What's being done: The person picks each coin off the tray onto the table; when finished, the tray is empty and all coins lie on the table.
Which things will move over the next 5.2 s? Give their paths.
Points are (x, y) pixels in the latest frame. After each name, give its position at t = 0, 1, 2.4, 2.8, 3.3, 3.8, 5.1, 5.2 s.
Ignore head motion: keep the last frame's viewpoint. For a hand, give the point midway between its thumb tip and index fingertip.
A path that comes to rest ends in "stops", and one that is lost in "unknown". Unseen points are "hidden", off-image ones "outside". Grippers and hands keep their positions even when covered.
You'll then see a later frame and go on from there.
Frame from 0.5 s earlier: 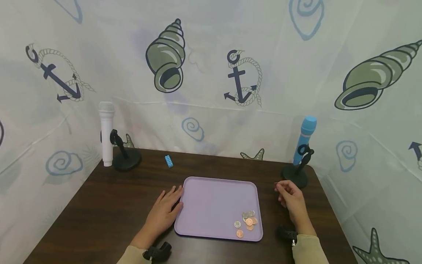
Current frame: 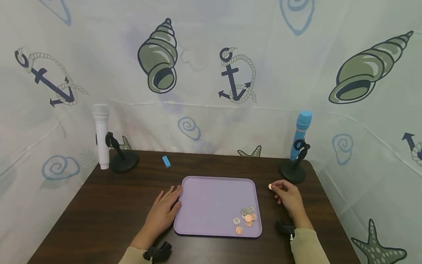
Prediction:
copper coin: (248, 218) (248, 218) (248, 218) (246, 216) (244, 214) (247, 203) (276, 185) (277, 186)
right hand: (266, 185) (263, 186) (241, 219) (241, 220) (239, 217) (242, 204) (272, 185) (272, 185)

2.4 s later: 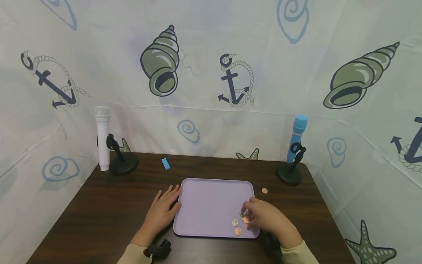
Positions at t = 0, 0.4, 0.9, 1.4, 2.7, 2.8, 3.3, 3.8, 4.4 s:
copper coin: (246, 219) (244, 218) (242, 216) (245, 204) (274, 186) (274, 188) (272, 191) stops
right hand: (240, 220) (240, 221) (238, 218) (240, 205) (270, 186) stops

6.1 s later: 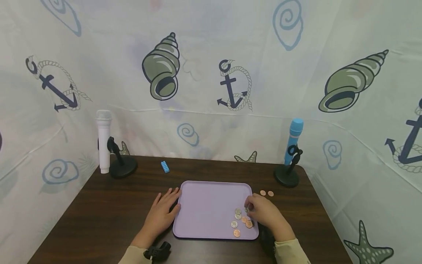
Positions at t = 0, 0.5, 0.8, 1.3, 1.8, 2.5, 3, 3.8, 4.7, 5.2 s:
small silver coin: (248, 210) (248, 202) (248, 197) (282, 188) (285, 188) (280, 191) (280, 194) (278, 195) stops
right hand: (242, 211) (239, 210) (243, 199) (276, 188) (280, 188) (276, 189) (275, 192) stops

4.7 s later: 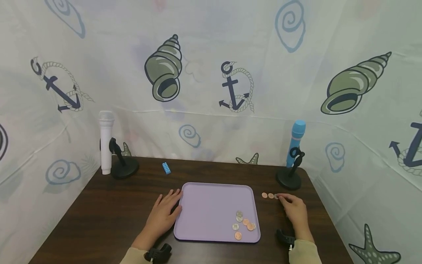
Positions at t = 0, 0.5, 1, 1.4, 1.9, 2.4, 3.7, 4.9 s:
copper coin: (251, 227) (251, 227) (250, 227) (249, 227) (248, 219) (247, 210) (286, 191) (285, 197)
right hand: (273, 196) (274, 196) (242, 218) (242, 224) (242, 225) (241, 211) (280, 191) (281, 196)

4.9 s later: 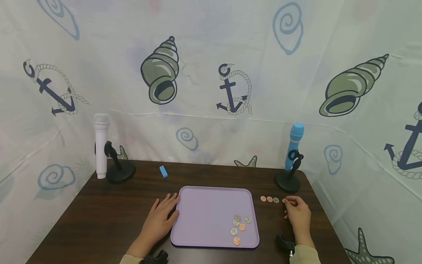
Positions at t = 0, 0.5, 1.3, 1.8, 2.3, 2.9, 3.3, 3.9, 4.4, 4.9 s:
small silver coin: (248, 220) (248, 220) (248, 220) (248, 220) (248, 220) (246, 222) (252, 206) (289, 193) (292, 198) (292, 202)
right hand: (280, 199) (278, 199) (281, 199) (281, 198) (241, 225) (241, 224) (248, 208) (283, 196) (287, 197) (288, 200)

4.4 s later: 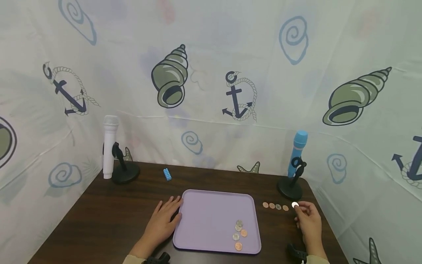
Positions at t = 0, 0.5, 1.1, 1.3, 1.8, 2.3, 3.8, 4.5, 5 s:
silver coin: (239, 223) (239, 223) (239, 223) (239, 223) (239, 223) (239, 223) (239, 224) (255, 206) (266, 208)
right hand: (290, 203) (291, 206) (287, 208) (287, 209) (294, 206) (280, 201) (233, 221) (250, 207) (260, 207)

